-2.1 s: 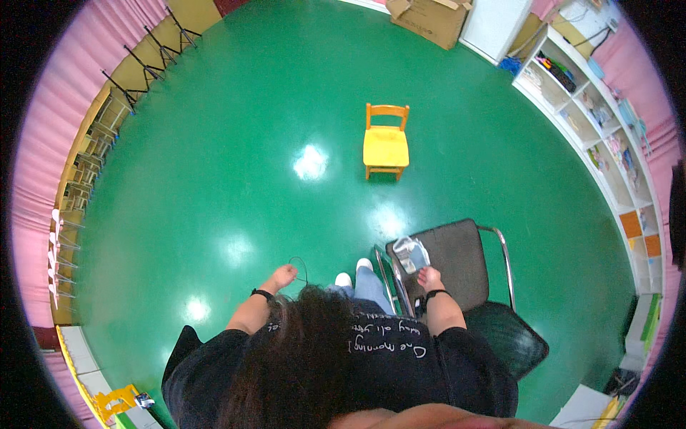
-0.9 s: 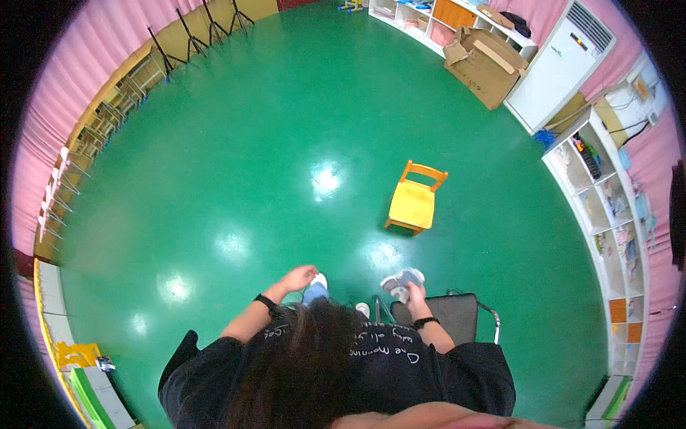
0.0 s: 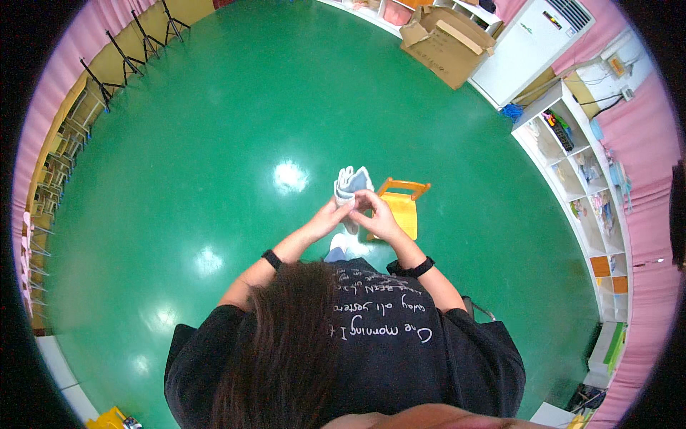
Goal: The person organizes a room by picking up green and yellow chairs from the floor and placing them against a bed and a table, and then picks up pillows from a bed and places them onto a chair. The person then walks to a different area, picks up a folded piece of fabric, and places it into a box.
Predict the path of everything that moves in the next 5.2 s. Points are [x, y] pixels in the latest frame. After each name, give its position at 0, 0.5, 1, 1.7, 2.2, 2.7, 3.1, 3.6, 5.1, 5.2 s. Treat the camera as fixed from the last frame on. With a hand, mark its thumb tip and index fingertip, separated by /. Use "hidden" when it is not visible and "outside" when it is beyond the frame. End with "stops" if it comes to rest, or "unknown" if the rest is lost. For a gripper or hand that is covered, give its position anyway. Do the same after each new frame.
folded blue-grey and white cloth: [353, 190] [372, 60] outside outside outside outside outside outside [496, 12] [496, 12]
left hand: [351, 204]/[354, 194] [362, 103]/[363, 100] [361, 43]/[360, 45] [421, 18]/[420, 20] [444, 18]/[444, 17] [472, 16]/[475, 17] [475, 9]/[474, 7] [474, 10]/[471, 6] [494, 60]/[495, 62] [496, 66]/[496, 68]
right hand: [351, 213]/[354, 198] [365, 108]/[367, 105] [378, 46]/[379, 45] [438, 30]/[440, 34] [447, 16]/[445, 19] [478, 21]/[477, 24] [489, 24]/[490, 24] [491, 22]/[498, 24] [499, 80]/[499, 83] [491, 83]/[491, 86]

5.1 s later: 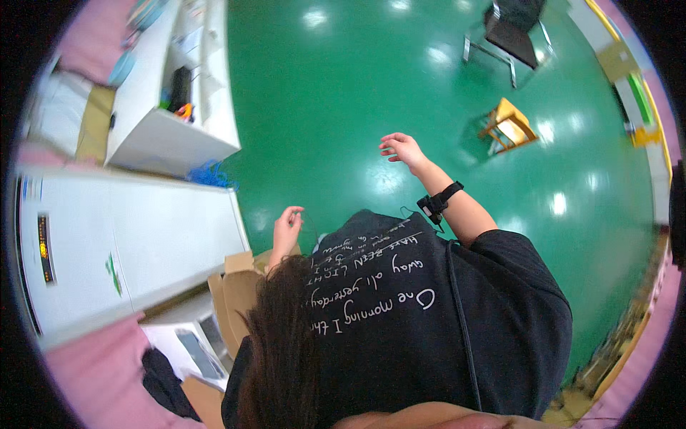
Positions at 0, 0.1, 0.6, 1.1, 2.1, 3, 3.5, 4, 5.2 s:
small yellow wooden chair: [508, 125] [508, 125] [508, 125] [508, 125] [505, 131] [552, 155] [572, 153] [589, 141] [591, 67]
left hand: [298, 215]/[300, 209] [319, 194]/[321, 191] [411, 108]/[415, 106] [478, 75]/[481, 76] [476, 49]/[473, 51] [510, 58]/[508, 60] [543, 63]/[540, 65] [564, 58]/[563, 59] [543, 15]/[544, 16]
right hand: [387, 143]/[383, 141] [419, 146]/[415, 143] [497, 144]/[493, 142] [534, 133]/[530, 132] [512, 138]/[510, 137] [569, 157]/[565, 159] [582, 157]/[580, 158] [596, 143]/[596, 145] [600, 67]/[599, 68]

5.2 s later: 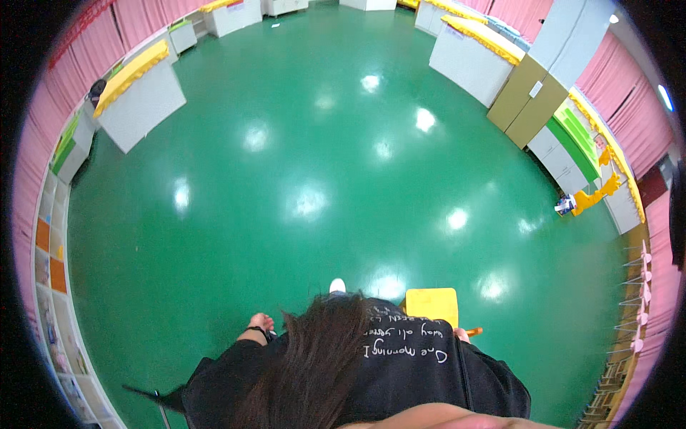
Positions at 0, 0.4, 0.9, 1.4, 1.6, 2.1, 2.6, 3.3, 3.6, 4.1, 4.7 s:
small yellow wooden chair: [435, 311] [425, 252] [426, 172] [430, 123] [431, 111] [428, 82] [423, 62] [420, 45] [418, 38] [420, 30] [434, 28]
left hand: [267, 319]/[270, 319] [291, 217]/[292, 220] [309, 151]/[310, 155] [327, 102]/[327, 105] [344, 80]/[343, 83] [353, 62]/[352, 65] [354, 46]/[354, 48] [369, 25]/[368, 27] [364, 27]/[364, 29] [380, 16]/[380, 18] [400, 14]/[401, 15]
right hand: [450, 329]/[448, 325] [444, 263]/[441, 263] [443, 179]/[440, 180] [443, 128]/[441, 130] [441, 114]/[440, 115] [438, 85]/[437, 86] [432, 63]/[431, 64] [426, 46]/[426, 47] [425, 38]/[424, 40] [426, 30]/[425, 31] [438, 28]/[438, 29]

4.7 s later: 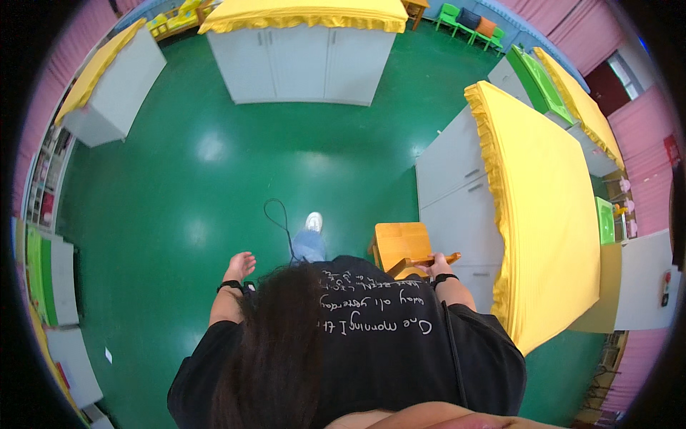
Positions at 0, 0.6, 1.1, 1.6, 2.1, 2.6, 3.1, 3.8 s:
small yellow wooden chair: [406, 249] [413, 119] [429, 80] [456, 76] [477, 79] [466, 49] [448, 27] [434, 18]
left hand: [245, 254]/[249, 254] [313, 110]/[316, 111] [380, 67]/[382, 69] [427, 51]/[429, 53] [421, 39]/[423, 40] [402, 24]/[403, 25] [397, 7]/[398, 9] outside
right hand: [431, 254]/[427, 253] [435, 127]/[431, 130] [444, 80]/[440, 83] [471, 77]/[469, 81] [488, 79]/[487, 82] [477, 50]/[474, 52] [458, 27]/[456, 30] [444, 18]/[442, 20]

